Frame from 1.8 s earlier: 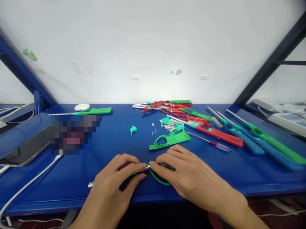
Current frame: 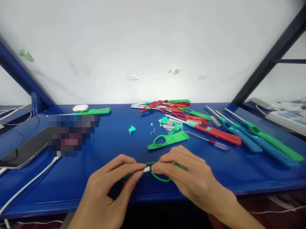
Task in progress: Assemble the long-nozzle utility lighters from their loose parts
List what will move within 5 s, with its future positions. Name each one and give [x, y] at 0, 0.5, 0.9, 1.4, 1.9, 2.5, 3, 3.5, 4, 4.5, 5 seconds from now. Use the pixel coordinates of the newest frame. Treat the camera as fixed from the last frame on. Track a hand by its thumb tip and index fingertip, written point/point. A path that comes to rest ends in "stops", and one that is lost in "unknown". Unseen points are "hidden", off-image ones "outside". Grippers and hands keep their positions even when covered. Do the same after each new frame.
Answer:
green lighter casing half: [168, 168] [170, 170] [170, 170] [170, 171] [170, 171] [169, 169] [169, 168] [170, 169] [175, 168] [173, 170] [173, 170]
metal nozzle tube with teal collar: [130, 176] [133, 176] [132, 176] [134, 176] [134, 176] [119, 174] [119, 173] stops
right hand: [163, 166]/[155, 172] [163, 168]/[154, 172] [166, 168]/[155, 174] [163, 169]/[154, 174] [165, 170]/[154, 173] [163, 171]/[148, 165] [162, 172]/[149, 169] [165, 173]/[149, 173] [174, 169]/[166, 158] [179, 165]/[176, 166] [180, 165]/[177, 167]

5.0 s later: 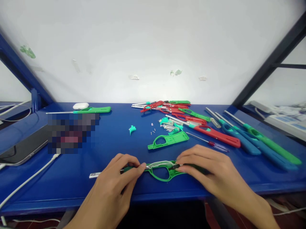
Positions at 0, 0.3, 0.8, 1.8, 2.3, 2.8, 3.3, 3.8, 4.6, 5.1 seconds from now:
black piezo igniter with wire: [175, 166] [172, 160] [172, 161] [176, 171] stops
teal plastic trigger: [132, 129] [132, 129] [132, 129] [132, 129] [132, 129] [132, 129] [132, 129] [132, 129] [134, 128] [163, 164]
left hand: [139, 168]/[147, 173] [139, 168]/[148, 173] [139, 168]/[147, 172] [140, 168]/[148, 173] [140, 168]/[147, 173] [140, 168]/[148, 172] [140, 170]/[148, 173] [138, 169]/[150, 161] [136, 129]/[135, 124] [152, 166]/[168, 157]
right hand: [180, 165]/[177, 167] [179, 162]/[177, 161] [180, 163]/[177, 162] [182, 171]/[178, 171] [183, 173]/[178, 175] [182, 171]/[176, 168] [182, 171]/[178, 173] stops

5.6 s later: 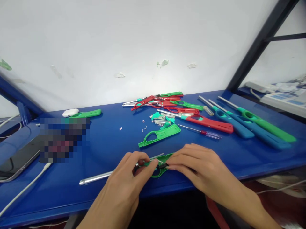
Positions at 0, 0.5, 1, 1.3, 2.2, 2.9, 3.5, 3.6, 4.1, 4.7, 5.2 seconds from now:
metal nozzle tube with teal collar: [110, 174] [111, 174] [111, 173] [112, 172] [111, 172] [111, 170] [115, 160] [115, 161] [114, 163] stops
left hand: [139, 168]/[160, 163] [136, 170]/[160, 162] [139, 168]/[159, 164] [140, 166]/[159, 164] [140, 167]/[158, 165] [140, 165]/[154, 161] [134, 163]/[154, 158] [134, 162]/[154, 158] [132, 165]/[154, 153] [133, 165]/[153, 154] [145, 173]/[158, 163]

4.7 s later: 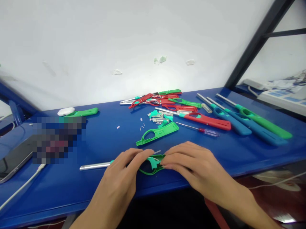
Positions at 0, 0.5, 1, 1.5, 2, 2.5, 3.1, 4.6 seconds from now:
metal nozzle tube with teal collar: [109, 165] [109, 164] [108, 165] [107, 167] [109, 166] [109, 165] [106, 170] [106, 170]
left hand: [130, 164]/[151, 152] [142, 172]/[156, 162] [145, 179]/[156, 166] [142, 175]/[154, 159] [125, 167]/[131, 162] [132, 168]/[138, 153] [134, 165]/[148, 161] [135, 164]/[151, 158]
right hand: [168, 164]/[161, 166] [167, 164]/[163, 166] [164, 175]/[164, 175] [166, 170]/[163, 169] [166, 166]/[160, 158] [166, 168]/[155, 155] [166, 170]/[151, 160] [167, 169]/[151, 160]

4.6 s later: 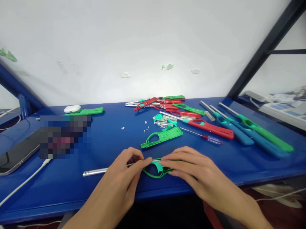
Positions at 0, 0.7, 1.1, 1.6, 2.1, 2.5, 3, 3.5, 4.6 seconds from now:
left hand: [140, 165]/[156, 161] [142, 165]/[154, 164] [142, 165]/[151, 163] [141, 167]/[151, 164] [137, 167]/[154, 161] [133, 170]/[153, 161] [135, 168]/[152, 160] [134, 169]/[149, 159] [138, 167]/[149, 156]
right hand: [172, 173]/[157, 162] [171, 171]/[159, 162] [171, 172]/[159, 164] [172, 173]/[156, 160] [171, 172]/[155, 160] [170, 172]/[157, 160] [178, 131]/[170, 125] [179, 115]/[178, 117] [173, 109]/[173, 107]

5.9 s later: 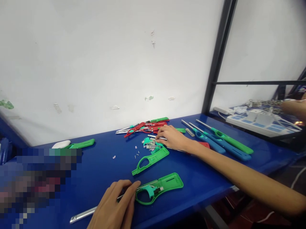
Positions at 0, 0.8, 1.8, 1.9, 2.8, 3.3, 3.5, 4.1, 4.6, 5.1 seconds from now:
clear fuel tank: hidden [161, 131] [116, 146] [117, 146] [123, 160] [113, 173] [113, 174] [115, 172] [115, 186] [123, 160]
tiny white plastic part: [114, 157] [114, 157] [114, 160] [114, 162] [113, 179] [101, 177] stops
left hand: [133, 197]/[140, 182] [132, 197]/[141, 183] [128, 199]/[140, 183] [129, 199]/[141, 183] [106, 186]/[109, 187] [94, 183]/[96, 183] [95, 183]/[96, 186] [94, 180]/[96, 184] stops
right hand: [156, 142]/[155, 136] [158, 136]/[158, 133] [108, 157]/[108, 152] [108, 159]/[108, 153] [106, 181]/[121, 165] [109, 199]/[107, 189] [104, 160]/[103, 186] [104, 161]/[109, 190] [98, 171]/[119, 200] [112, 162]/[128, 171]

